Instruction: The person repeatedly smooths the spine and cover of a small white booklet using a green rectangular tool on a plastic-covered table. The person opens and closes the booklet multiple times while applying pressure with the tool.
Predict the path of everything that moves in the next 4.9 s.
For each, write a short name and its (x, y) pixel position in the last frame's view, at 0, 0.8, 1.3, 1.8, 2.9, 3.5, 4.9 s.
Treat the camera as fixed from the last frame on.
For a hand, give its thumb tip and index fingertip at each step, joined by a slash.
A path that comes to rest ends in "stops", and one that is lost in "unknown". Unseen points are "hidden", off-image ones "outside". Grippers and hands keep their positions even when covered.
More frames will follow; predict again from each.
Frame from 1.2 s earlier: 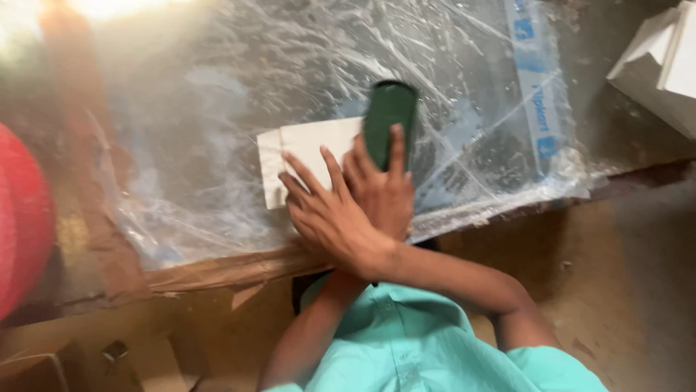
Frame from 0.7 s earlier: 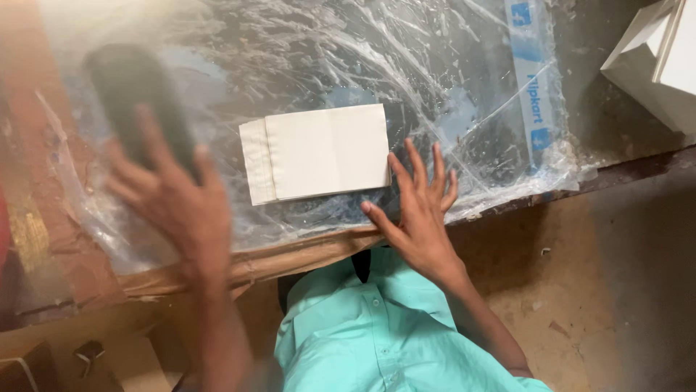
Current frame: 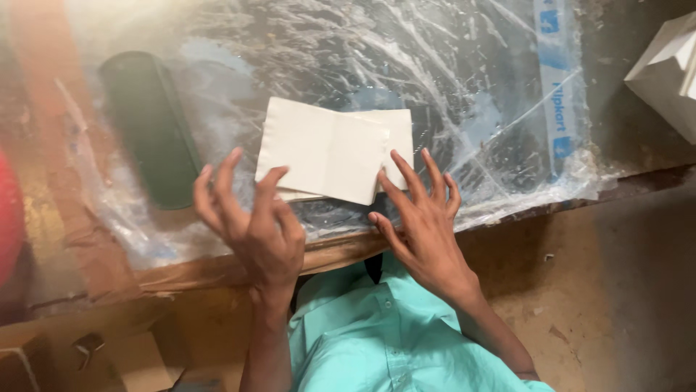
small white folded booklet: (323, 150) (354, 151) (351, 157) (356, 157) (347, 159) (351, 151) (330, 132)
left hand: (275, 200)/(285, 169) (313, 200)/(286, 158) (312, 200)/(291, 163) (291, 193)/(261, 155) (271, 225)/(258, 172) (262, 227)/(247, 175) unknown
right hand: (375, 215)/(382, 172) (394, 185)/(417, 141) (420, 179)/(409, 150) (336, 172)/(331, 156) (365, 175)/(341, 152) (344, 194)/(354, 156) (380, 156)/(384, 154)

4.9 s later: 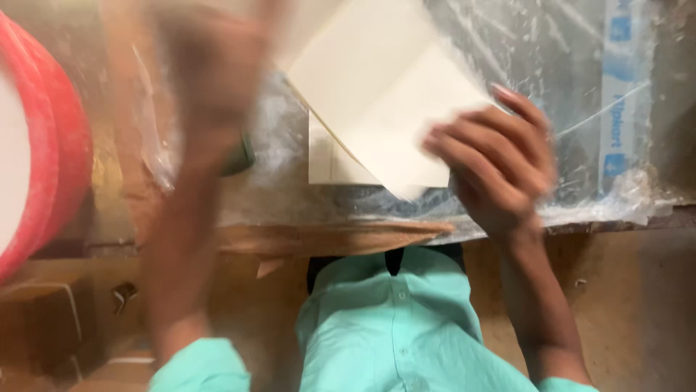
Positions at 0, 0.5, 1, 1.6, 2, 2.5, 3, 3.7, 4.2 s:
green rectangular tool: (231, 147) (231, 147) (231, 147) (231, 147) (231, 147) (231, 147) (231, 147) (184, 57) (215, 62)
small white folded booklet: (386, 109) (507, 226) (500, 213) (484, 250) (485, 215) (428, 166) (400, 133) (390, 113) (393, 121)
loose white paper sheet: hidden (471, 172) (475, 172) (320, 18) hidden hidden hidden outside hidden
right hand: (434, 141)/(439, 139) (554, 269)/(560, 263) (514, 251)/(511, 250) (518, 301)/(514, 299) (513, 268)/(512, 271) (479, 190)/(481, 183) (466, 141)/(455, 133) (416, 141)/(433, 98) (416, 155)/(443, 122)

